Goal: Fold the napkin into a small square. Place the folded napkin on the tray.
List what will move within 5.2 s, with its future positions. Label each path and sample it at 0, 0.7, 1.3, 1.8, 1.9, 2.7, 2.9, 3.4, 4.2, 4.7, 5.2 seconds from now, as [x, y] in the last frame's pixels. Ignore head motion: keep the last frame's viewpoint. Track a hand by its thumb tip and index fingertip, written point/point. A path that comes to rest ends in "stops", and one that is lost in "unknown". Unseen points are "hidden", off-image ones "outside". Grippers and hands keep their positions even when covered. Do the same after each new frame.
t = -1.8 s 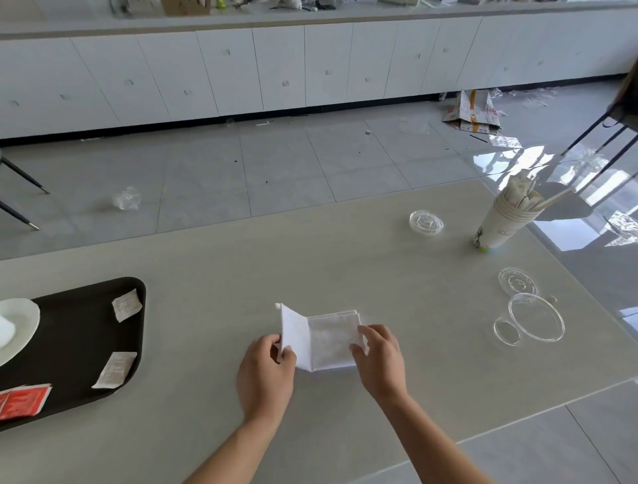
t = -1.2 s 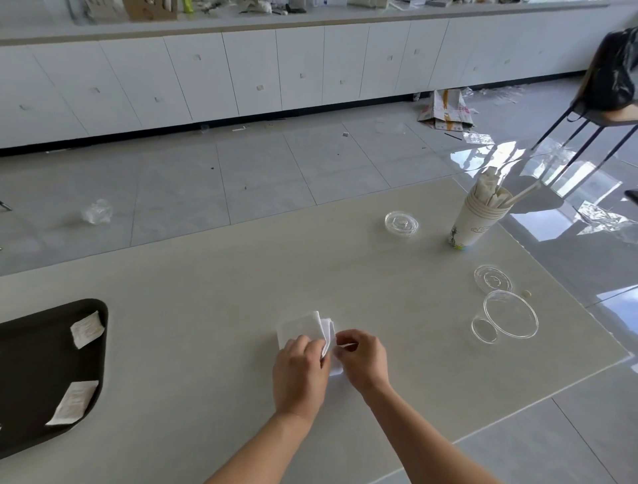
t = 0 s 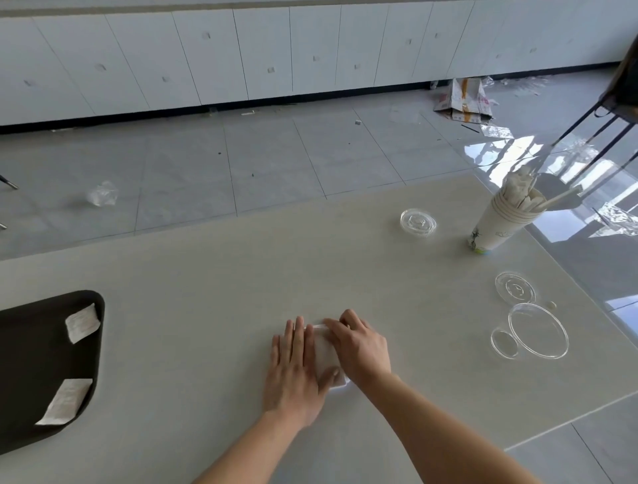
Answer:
white cloth napkin: [327, 355] [314, 361] [301, 362] [279, 363] [268, 364] [100, 392] [43, 387] outside outside [5, 329] [37, 325]
brown and white sugar packet: [83, 323] [83, 323] [83, 323] [83, 323] [83, 323] [83, 323] [83, 323] [83, 323] [82, 324] [66, 376] [72, 376]
left hand: [330, 365]/[305, 332] [312, 385]/[275, 349] [294, 388]/[282, 390] [265, 397]/[259, 398] [255, 400]/[245, 395] [86, 431]/[72, 408] [27, 427]/[14, 403] outside outside outside [29, 346]/[26, 336]
right hand: [329, 335]/[327, 325] [344, 355]/[344, 348] [332, 375]/[336, 372] [305, 372]/[308, 372] [294, 375]/[298, 374] [142, 400]/[149, 396] [85, 397]/[89, 394] [22, 373]/[26, 370] [63, 350]/[64, 325] [56, 359]/[53, 354] [62, 333]/[66, 324]

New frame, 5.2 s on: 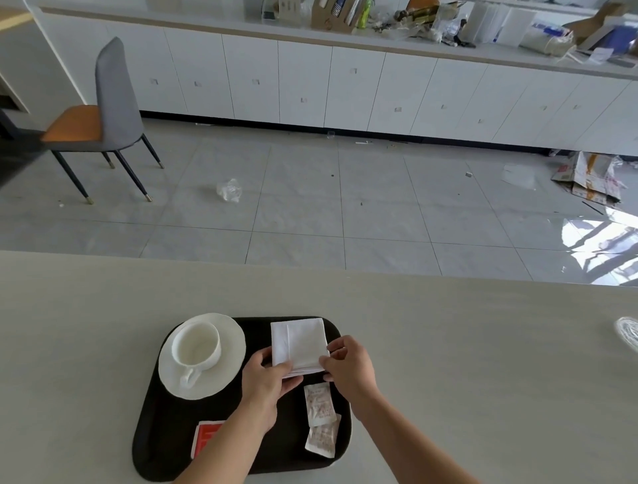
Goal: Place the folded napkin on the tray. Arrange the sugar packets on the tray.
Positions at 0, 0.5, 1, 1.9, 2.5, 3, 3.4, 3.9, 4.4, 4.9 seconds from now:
brown and white sugar packet: [319, 402] [319, 402] [319, 402] [319, 402] [297, 420] [294, 425] [290, 419] [291, 428] stops
left hand: [291, 363]/[278, 349] [293, 380]/[286, 352] [287, 388]/[291, 366] [241, 440]/[241, 418] [239, 461]/[227, 432] [238, 454]/[224, 429] [238, 453]/[221, 425] [238, 453]/[222, 425] [234, 454]/[217, 420] [233, 450]/[220, 416]
right hand: [323, 361]/[327, 353] [321, 368]/[326, 358] [319, 364]/[317, 331] [333, 393]/[330, 384] [297, 444]/[298, 419] [301, 443]/[302, 425] [305, 402]/[303, 410] [312, 450]/[327, 423] [311, 448]/[324, 432] [321, 459]/[325, 462]

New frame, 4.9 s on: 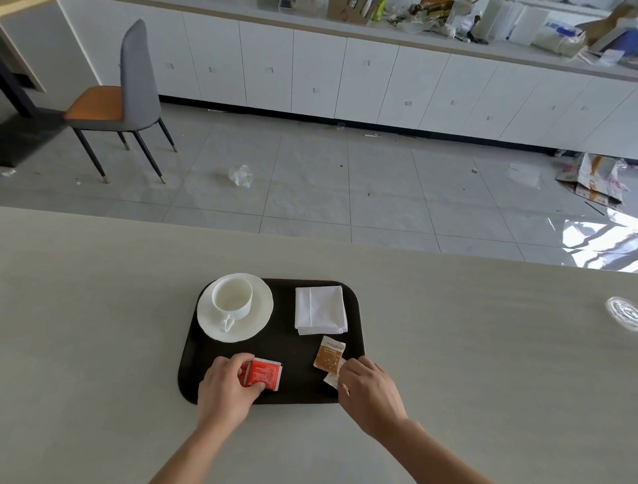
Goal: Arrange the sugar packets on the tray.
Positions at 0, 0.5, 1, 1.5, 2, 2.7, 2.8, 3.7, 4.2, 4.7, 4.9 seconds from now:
brown and white sugar packet: [335, 376] [336, 372] [335, 361] [336, 374] stops
red sugar packet: [265, 374] [265, 374] [265, 373] [266, 374] [265, 375] [279, 371] [279, 370] [281, 377] [279, 378] [283, 379] [285, 378]
red sugar packet: hidden hidden hidden hidden hidden [254, 376] [254, 377] [283, 359] [283, 368] [286, 374] [288, 373]
left hand: [264, 386]/[252, 358] [265, 385]/[252, 359] [266, 383]/[252, 356] [266, 384]/[251, 356] [254, 377]/[246, 359] [245, 380]/[246, 357] [245, 380]/[243, 364] [251, 382]/[262, 366] [254, 373]/[254, 357] [271, 368]/[265, 347] [268, 378]/[262, 352]
right hand: [341, 395]/[345, 396] [344, 369]/[347, 374] [343, 347]/[341, 335] [333, 363]/[329, 345] [267, 383]/[269, 356] [272, 390]/[282, 377] [277, 386]/[286, 380] [306, 358]/[301, 358] [287, 372]/[289, 358] [292, 368]/[298, 362] [316, 364]/[317, 356]

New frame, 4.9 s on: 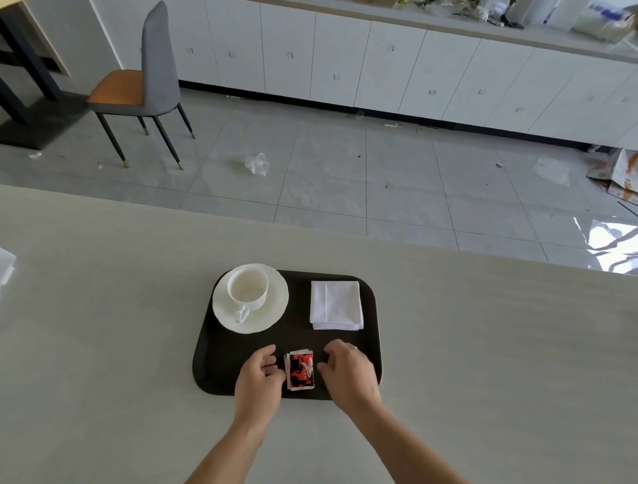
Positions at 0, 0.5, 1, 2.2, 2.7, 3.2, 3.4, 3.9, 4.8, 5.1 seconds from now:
brown and white sugar packet: [352, 368] [345, 369] [341, 366] [339, 368] [336, 370] [338, 373] stops
red sugar packet: [298, 372] [300, 372] [300, 372] [313, 369] [313, 370] stops
red sugar packet: [301, 368] [302, 368] [302, 369] [315, 366] [315, 366] [316, 367] stops
left hand: [281, 371]/[276, 345] [290, 373]/[285, 349] [290, 371]/[285, 347] [309, 369]/[300, 344] [310, 370]/[300, 344] [311, 364]/[301, 341] [314, 363]/[304, 341] [314, 365]/[309, 343] [307, 361]/[308, 347] [306, 360]/[305, 343]
right hand: [330, 360]/[332, 352] [351, 358]/[344, 346] [344, 348]/[342, 339] [345, 365]/[341, 343] [344, 364]/[349, 345] [346, 363]/[347, 355] [346, 361]/[348, 357] [349, 354]/[343, 352] [346, 357]/[344, 352] [334, 356]/[331, 333]

